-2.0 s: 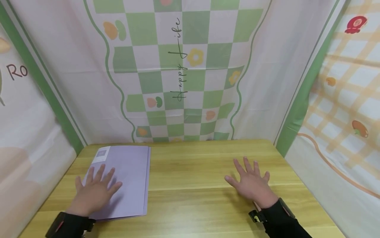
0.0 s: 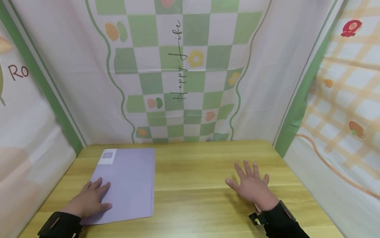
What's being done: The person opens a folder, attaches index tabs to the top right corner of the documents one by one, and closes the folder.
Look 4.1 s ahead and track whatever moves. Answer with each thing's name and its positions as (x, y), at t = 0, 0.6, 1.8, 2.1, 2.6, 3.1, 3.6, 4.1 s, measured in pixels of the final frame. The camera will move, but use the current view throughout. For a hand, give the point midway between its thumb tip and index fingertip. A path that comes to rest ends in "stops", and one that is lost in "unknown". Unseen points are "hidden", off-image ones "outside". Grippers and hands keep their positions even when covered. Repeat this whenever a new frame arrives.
purple folder: (122, 182) (145, 185) (169, 184) (176, 183) (180, 183) stops
left hand: (116, 196) (140, 200) (166, 200) (172, 200) (177, 200) (175, 194) (168, 199) (172, 206)
right hand: (238, 173) (239, 174) (246, 178) (245, 180) (245, 181) (246, 179) (239, 175) (218, 187)

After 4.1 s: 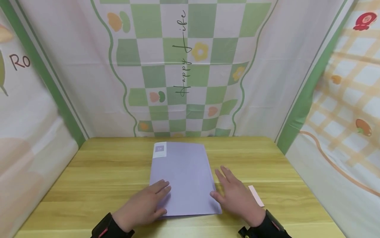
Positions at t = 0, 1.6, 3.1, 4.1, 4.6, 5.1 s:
purple folder: (182, 177) (181, 176) (178, 168) (157, 169) (156, 170) (155, 171)
left hand: (174, 201) (175, 211) (174, 191) (117, 168) (111, 178) (125, 187)
right hand: (220, 182) (218, 194) (200, 174) (202, 170) (202, 169) (202, 167)

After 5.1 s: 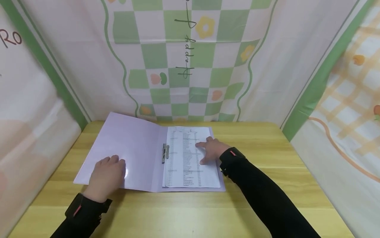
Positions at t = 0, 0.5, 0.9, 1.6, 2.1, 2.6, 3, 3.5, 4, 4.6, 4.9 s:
left hand: (126, 172) (143, 168) (158, 161) (176, 155) (178, 159) (178, 157) (177, 157) (177, 158) stops
right hand: (204, 154) (205, 155) (205, 155) (204, 155) (204, 155) (204, 153) (204, 152) (204, 154) (207, 156) (230, 178) (248, 177)

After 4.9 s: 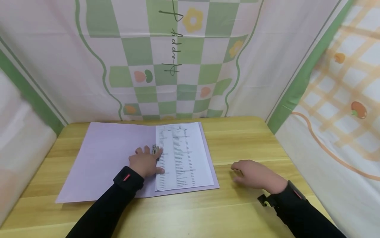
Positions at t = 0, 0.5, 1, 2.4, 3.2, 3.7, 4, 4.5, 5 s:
pink index tab pad: hidden (247, 175) (245, 176) (197, 170) (187, 162) (187, 163) (186, 164) stops
left hand: (169, 161) (169, 163) (169, 168) (191, 164) (191, 158) (191, 163) (191, 163) stops
right hand: (239, 174) (256, 180) (256, 182) (211, 175) (194, 167) (195, 167) (197, 168) (196, 170) (193, 170)

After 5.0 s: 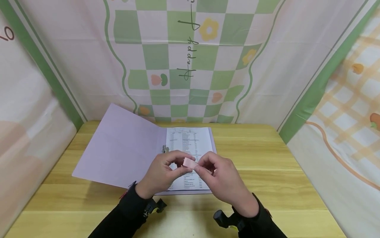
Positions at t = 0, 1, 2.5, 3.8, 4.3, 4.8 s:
pink index tab pad: (194, 165) (194, 165) (194, 167) (232, 159) (242, 169) (244, 188)
single translucent pink index tab: hidden hidden (196, 158) (189, 158) (186, 157) (186, 158)
left hand: (199, 166) (196, 165) (199, 166) (189, 153) (187, 151) (186, 150)
right hand: (202, 169) (205, 170) (204, 165) (242, 165) (252, 174) (253, 189)

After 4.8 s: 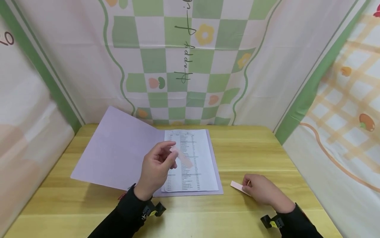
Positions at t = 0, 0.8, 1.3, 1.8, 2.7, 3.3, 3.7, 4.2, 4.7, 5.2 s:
single translucent pink index tab: (183, 158) (193, 156) (198, 137) (202, 128) (204, 123) (204, 124) (204, 127) (204, 129) stops
left hand: (183, 151) (188, 153) (194, 142) (203, 127) (205, 124) (206, 127) (206, 129) stops
right hand: (250, 189) (237, 172) (213, 142) (214, 130) (210, 126) (213, 128) (214, 130) (212, 132) stops

